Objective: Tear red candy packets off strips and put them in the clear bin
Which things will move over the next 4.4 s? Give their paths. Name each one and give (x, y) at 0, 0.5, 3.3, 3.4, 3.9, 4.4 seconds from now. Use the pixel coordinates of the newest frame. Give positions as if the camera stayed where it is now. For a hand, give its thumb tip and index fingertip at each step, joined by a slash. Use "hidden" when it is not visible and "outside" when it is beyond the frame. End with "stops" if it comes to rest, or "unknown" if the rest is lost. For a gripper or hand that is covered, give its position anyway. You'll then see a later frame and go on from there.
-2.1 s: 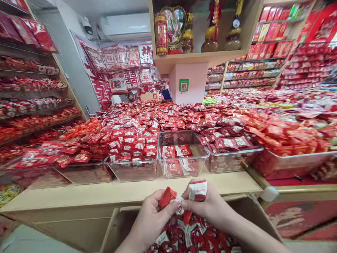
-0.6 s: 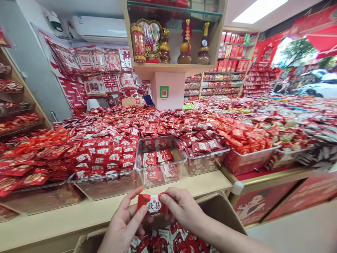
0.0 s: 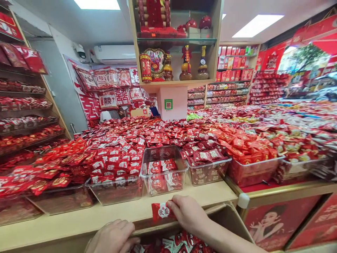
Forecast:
red candy packet with white label: (162, 211) (174, 182) hidden hidden hidden hidden
red and white candy packet: hidden hidden (179, 237) (174, 191) (169, 181) (169, 188)
red and white candy packet: hidden hidden hidden hidden (156, 175) (159, 186)
right hand: (170, 202)/(174, 214) (181, 177)/(180, 190) (183, 241)/(165, 225) (179, 214)/(165, 196) (168, 179)/(172, 170) (167, 189)/(172, 185)

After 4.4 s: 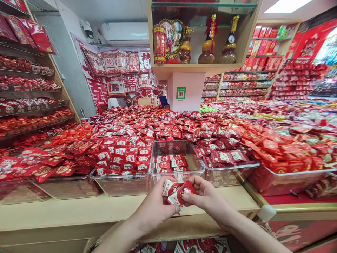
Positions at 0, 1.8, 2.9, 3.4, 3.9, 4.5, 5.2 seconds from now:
red and white candy packet: (172, 188) (155, 163) (174, 164) hidden hidden hidden hidden
red and white candy packet: hidden (142, 170) (154, 200) (156, 191) (159, 184) (167, 183) (171, 149)
left hand: (182, 207)/(179, 183) (154, 164)/(148, 161) (163, 170)/(165, 178) (158, 170)/(160, 174) (155, 172)/(159, 169) (163, 173)/(162, 172) (178, 223)/(180, 213)
right hand: (184, 195)/(187, 189) (184, 167)/(183, 166) (184, 162)/(182, 158) (184, 168)/(182, 166) (179, 159)/(179, 160) (172, 175)/(175, 180) (176, 150)/(178, 146)

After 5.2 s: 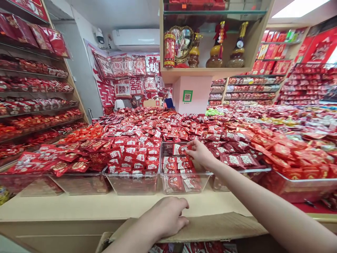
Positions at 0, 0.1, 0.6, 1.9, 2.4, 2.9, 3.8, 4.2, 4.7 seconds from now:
red and white candy packet: (181, 150) (177, 151) (170, 158) stops
red and white candy packet: hidden hidden hidden hidden hidden hidden (198, 196) (194, 190) (193, 192)
left hand: (189, 222)/(190, 213) (188, 222)/(188, 213) (186, 220)/(182, 219) (185, 219)/(181, 218) (184, 220)/(180, 218) (176, 175)/(193, 186) (194, 198)/(194, 195) (191, 191)/(191, 196) (194, 194)/(194, 193)
right hand: (185, 151)/(187, 146) (182, 152)/(182, 148) (174, 159)/(175, 157) unknown

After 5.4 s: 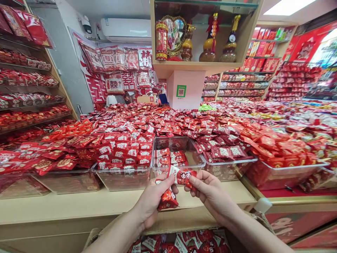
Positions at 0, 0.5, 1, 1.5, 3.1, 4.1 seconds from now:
red and white candy packet: (183, 176) (174, 142) (174, 148) (174, 152) (178, 152) hidden
red and white candy packet: (167, 198) (171, 201) (170, 204) (170, 206) (175, 180) (163, 156)
left hand: (175, 175)/(177, 181) (182, 184)/(181, 187) (179, 190)/(181, 189) (181, 191)/(182, 190) (176, 178)/(174, 176) (181, 196)/(182, 194)
right hand: (191, 178)/(196, 183) (181, 140)/(180, 137) unknown

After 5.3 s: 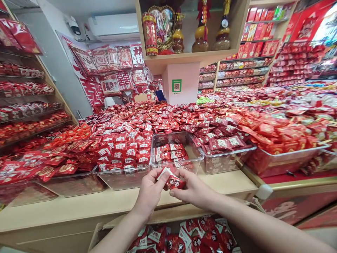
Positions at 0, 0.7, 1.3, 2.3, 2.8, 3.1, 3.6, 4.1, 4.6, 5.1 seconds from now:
red and white candy packet: (171, 180) (171, 175) (164, 158) (164, 158) (164, 158) (164, 158) hidden hidden hidden hidden
red and white candy packet: hidden hidden hidden hidden hidden hidden outside (210, 212) (207, 208) (207, 198)
left hand: (170, 172)/(171, 173) (173, 174)/(170, 171) (184, 208)/(187, 202) (183, 205)/(185, 205) (208, 244)/(203, 212) (207, 232)/(203, 211) (190, 200)/(193, 192) (190, 192)/(186, 185) (189, 192)/(186, 188) (187, 190)/(184, 185)
right hand: (171, 192)/(174, 183) (174, 182)/(176, 179) (169, 156)/(170, 156) (164, 229)/(172, 228) unknown

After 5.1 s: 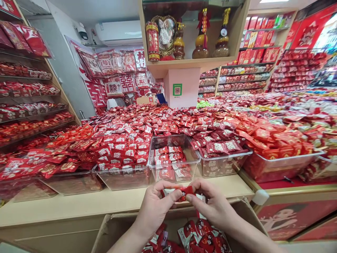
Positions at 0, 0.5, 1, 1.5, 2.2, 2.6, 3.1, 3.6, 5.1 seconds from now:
red and white candy packets: (179, 193) (176, 188) (178, 188) (179, 192) (179, 193) (178, 193) (178, 193) (171, 184) (162, 192)
red and white candy packet: (200, 200) (202, 206) (204, 212) (204, 210) (203, 208) (202, 212) (202, 210) (200, 209) (171, 142)
left hand: (181, 190)/(179, 186) (177, 187)/(171, 170) (183, 193)/(183, 183) (185, 193)/(177, 180) (177, 187)/(179, 186) (176, 186)/(178, 186) (180, 192)/(176, 176) (176, 185)/(168, 179) (154, 175)/(166, 177)
right hand: (189, 196)/(191, 197) (188, 208)/(182, 208) (187, 195)/(186, 198) (190, 189)/(189, 200) (189, 189)/(186, 196) (187, 193)/(186, 195) (186, 193)/(184, 195) (187, 191)/(185, 192) (166, 136)/(169, 142)

